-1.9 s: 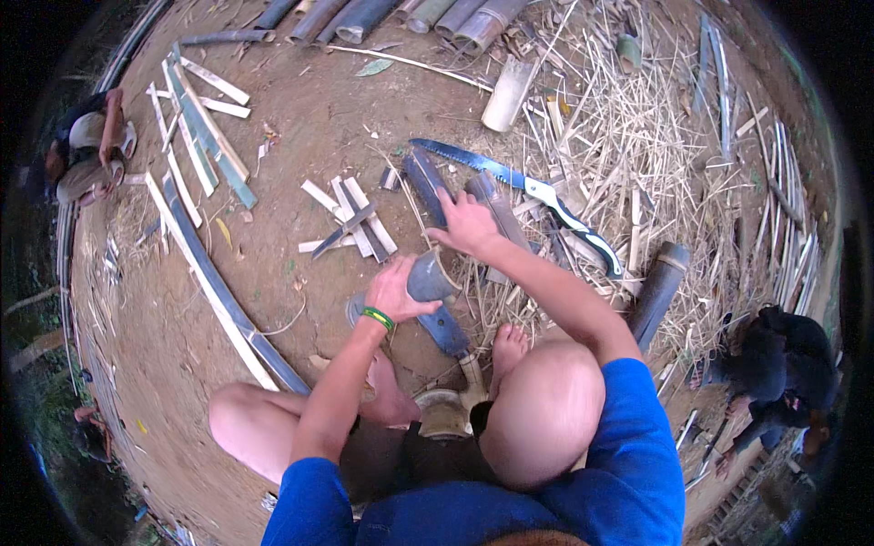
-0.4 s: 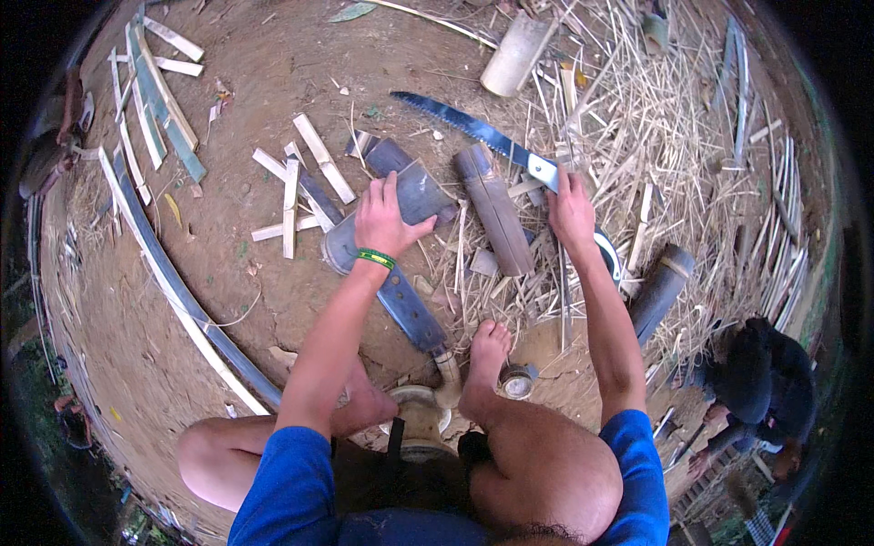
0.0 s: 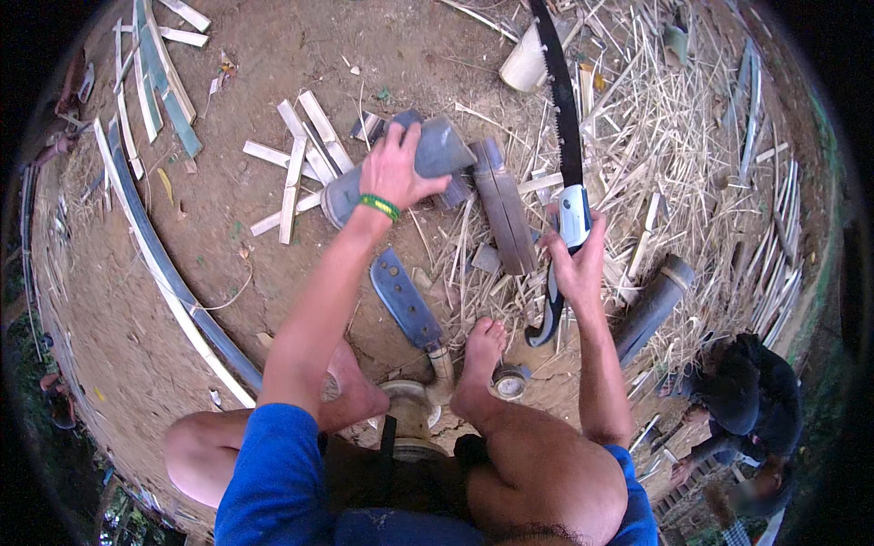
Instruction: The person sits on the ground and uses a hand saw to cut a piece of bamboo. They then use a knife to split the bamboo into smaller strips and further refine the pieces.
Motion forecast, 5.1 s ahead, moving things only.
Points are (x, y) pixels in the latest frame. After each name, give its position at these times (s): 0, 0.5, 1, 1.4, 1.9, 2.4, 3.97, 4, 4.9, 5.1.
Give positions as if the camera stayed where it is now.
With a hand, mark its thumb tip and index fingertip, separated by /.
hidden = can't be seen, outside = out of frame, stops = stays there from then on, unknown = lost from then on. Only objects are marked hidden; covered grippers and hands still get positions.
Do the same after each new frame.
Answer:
hand saw with black and white handle: (571, 184) (486, 216) (469, 224) (466, 223) (476, 228) (475, 226) (459, 185) (460, 184) (459, 180) (465, 208)
wide grey half bamboo section: (399, 169) (385, 146) (383, 147) (384, 147) (395, 158) (396, 152) (401, 149) (402, 149) (398, 151) (395, 151)
left hand: (445, 179)/(416, 124) (433, 159)/(412, 102) (430, 157)/(401, 108) (432, 159)/(407, 109) (431, 161)/(417, 128) (431, 153)/(425, 128) (438, 157)/(428, 127) (440, 159)/(431, 129) (440, 154)/(420, 126) (430, 157)/(418, 126)
right hand: (551, 229)/(565, 214) (479, 243)/(495, 221) (465, 250)/(480, 227) (462, 250)/(477, 229) (469, 255)/(483, 235) (470, 253)/(483, 233) (460, 220)/(474, 207) (459, 214)/(472, 202) (454, 210)/(466, 196) (462, 237)/(473, 225)

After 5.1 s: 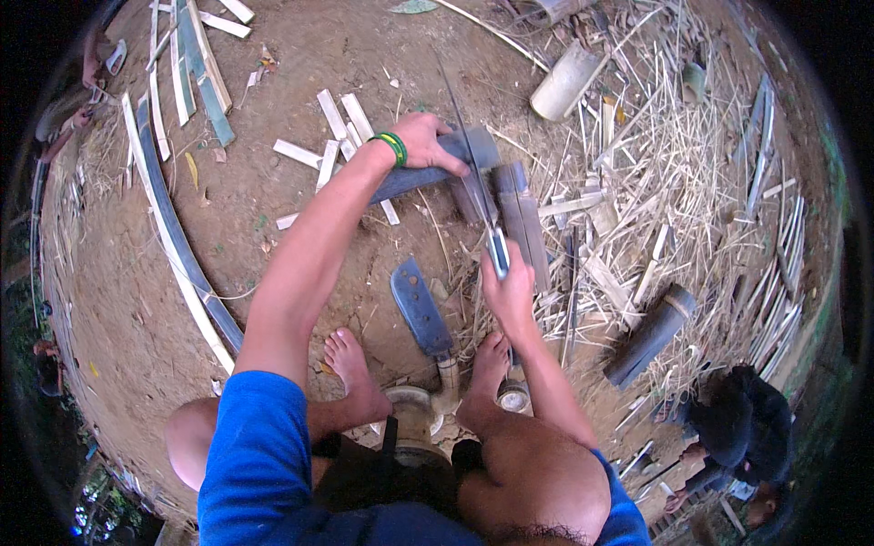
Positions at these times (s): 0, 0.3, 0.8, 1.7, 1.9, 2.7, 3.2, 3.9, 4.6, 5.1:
hand saw with black and white handle: (490, 225) (514, 203) (501, 229) (478, 214) (478, 213) (476, 203) (473, 203) (472, 185) (471, 193) (482, 216)
wide grey half bamboo section: (426, 165) (417, 149) (408, 158) (405, 159) (407, 159) (406, 161) stops
left hand: (459, 174)/(449, 144) (458, 165)/(447, 114) (452, 173)/(438, 117) (449, 171)/(425, 118) (451, 161)/(427, 117) (445, 154)/(424, 121) (444, 155)/(424, 124) (449, 155)/(429, 126) (448, 182)/(420, 127) (452, 184)/(422, 131)
right hand: (483, 252)/(494, 243) (496, 231)/(507, 223) (490, 251)/(501, 242) (471, 237)/(482, 229) (470, 233)/(483, 224) (472, 226)/(484, 224) (468, 224)/(480, 224) (468, 214)/(481, 214) (466, 217)/(480, 221) (474, 230)/(487, 234)

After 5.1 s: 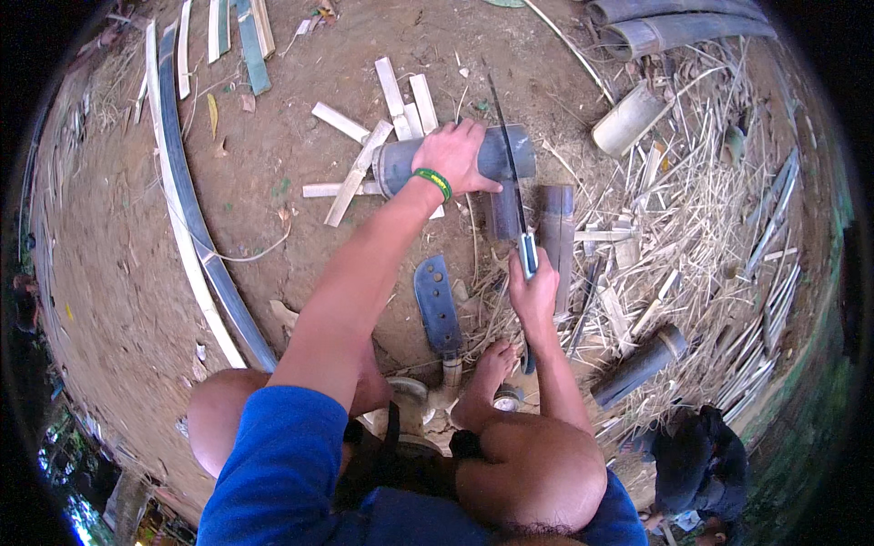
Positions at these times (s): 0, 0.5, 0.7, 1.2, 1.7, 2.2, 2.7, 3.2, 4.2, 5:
hand saw with black and white handle: (523, 228) (610, 252) (605, 256) (591, 267) (588, 259) (582, 257) (582, 261) (582, 260) (583, 261) (526, 263)
wide grey half bamboo section: (453, 160) (457, 157) (452, 149) (393, 126) (375, 131) (371, 144) (402, 144) (407, 182) (458, 189) (465, 190)
pale split bamboo piece: (630, 119) (630, 119) (630, 119) (644, 129) (674, 151) stops
left hand: (498, 188)/(479, 126) (498, 182)/(482, 119) (490, 174)/(475, 112) (354, 60)/(375, 77) (313, 111)/(352, 109) (325, 115)/(352, 118) (353, 122)/(385, 120) (322, 146)/(414, 104) (490, 216)/(501, 155) (507, 213)/(488, 154)
right hand: (513, 241)/(522, 246) (587, 266)/(585, 271) (585, 274)/(587, 279) (571, 283)/(582, 285) (566, 275)/(583, 280) (558, 277)/(578, 284) (560, 276)/(578, 286) (559, 274)/(579, 283) (559, 275)/(578, 284) (513, 282)/(526, 269)

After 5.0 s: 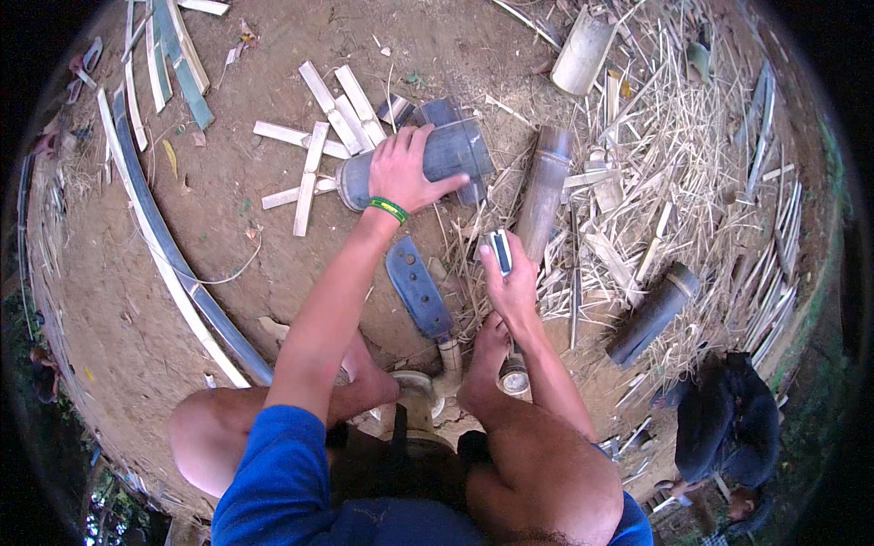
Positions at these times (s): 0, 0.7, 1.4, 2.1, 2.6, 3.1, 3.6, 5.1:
hand saw with black and white handle: (494, 227) (482, 227) (476, 200) (492, 197) (494, 236) (496, 217) (498, 216) (509, 244)
wide grey half bamboo section: (414, 167) (415, 166) (415, 163) (429, 163) (419, 168) (422, 167) (423, 166) (427, 185)
left hand: (464, 179)/(429, 125) (453, 159)/(428, 129) (455, 160)/(429, 133) (462, 187)/(431, 128) (455, 190)/(422, 130) (459, 190)/(426, 131) (462, 191)/(430, 133) (457, 211)/(436, 151)
right hand: (485, 249)/(498, 232) (472, 244)/(488, 240) (470, 223)/(488, 225) (481, 213)/(496, 215) (484, 248)/(496, 250) (485, 239)/(495, 240) (485, 233)/(497, 237) (498, 267)/(506, 275)

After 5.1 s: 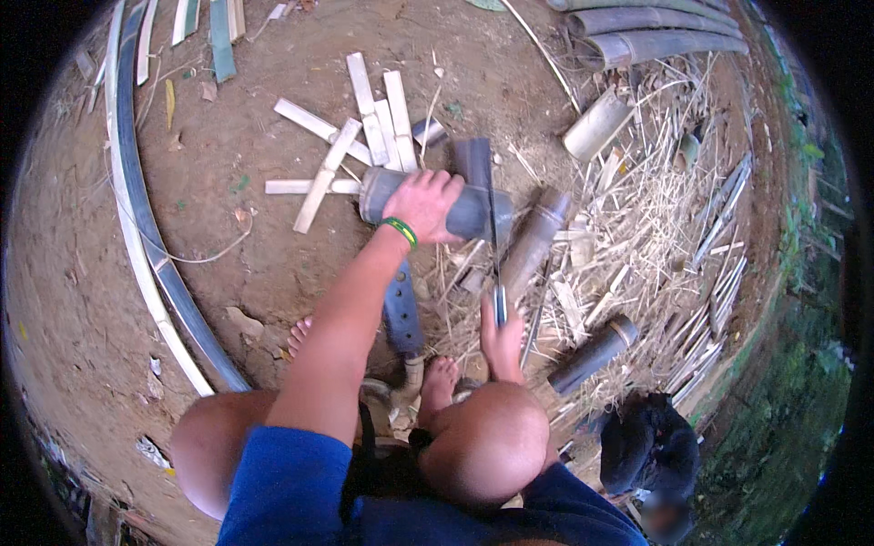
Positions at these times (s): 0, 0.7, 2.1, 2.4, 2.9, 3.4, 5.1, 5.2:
hand saw with black and white handle: (498, 280) (516, 256) (504, 238) (503, 208) (515, 213) (537, 244) (556, 289) (546, 286)
wide grey half bamboo section: (437, 207) (442, 183) (443, 184) (446, 183) (443, 197) (470, 173) (438, 236) (438, 236)
bunch of short bamboo strips: (348, 131) (348, 131) (348, 131) (348, 131) (348, 131) (348, 131) (347, 112) (348, 103)
left hand: (458, 239)/(455, 178) (471, 210)/(455, 147) (472, 211)/(452, 151) (472, 215)/(456, 156) (468, 225)/(467, 167) (491, 202)/(488, 135) (428, 127)/(330, 105) (428, 141)/(346, 101)
right hand: (486, 298)/(489, 306) (503, 273)/(519, 260) (497, 257)/(505, 257) (496, 225)/(504, 224) (504, 226)/(513, 222) (529, 254)/(534, 252) (534, 298)/(564, 300) (526, 294)/(558, 297)

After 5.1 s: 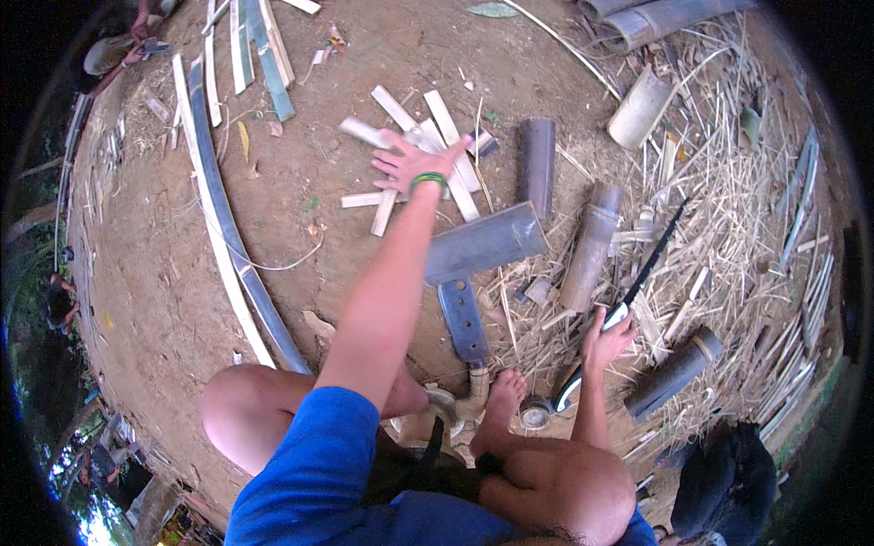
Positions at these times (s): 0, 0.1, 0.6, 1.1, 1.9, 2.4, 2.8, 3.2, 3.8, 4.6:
hand saw with black and white handle: (628, 300) (618, 297) (618, 292) (621, 289) (625, 290) (619, 290) (614, 293) (608, 288) (620, 362) (620, 362)
bunch of short bamboo strips: (393, 141) (394, 133) (409, 146) (422, 145) (146, 125) (146, 125) (146, 125) (146, 125) hidden hidden
short pale bamboo strip: (452, 142) (452, 142) (452, 142) (452, 142) (452, 142) (450, 178) (381, 121) (332, 216) (673, 345) (601, 500)
short pale bamboo strip: (371, 199) (371, 199) (371, 199) (371, 199) (371, 199) (371, 199) (371, 199) (395, 198) (647, 375) hidden
left hand: (466, 143)/(375, 136) (471, 157)/(387, 130) (426, 159)/(400, 141) (447, 153)/(409, 141) (258, 94)/(230, 96) (463, 197)/(430, 177) (388, 154)/(375, 138) (360, 208)/(357, 187) (641, 316)/(640, 283) (434, 209)/(424, 197)
right hand: (602, 309)/(635, 311) (593, 305)/(628, 307) (590, 299)/(625, 302) (593, 298)/(626, 301) (590, 297)/(625, 299) (589, 298)/(625, 302) (586, 301)/(623, 303) (578, 295)/(617, 298) (588, 349)/(605, 318) (590, 492)/(583, 491)

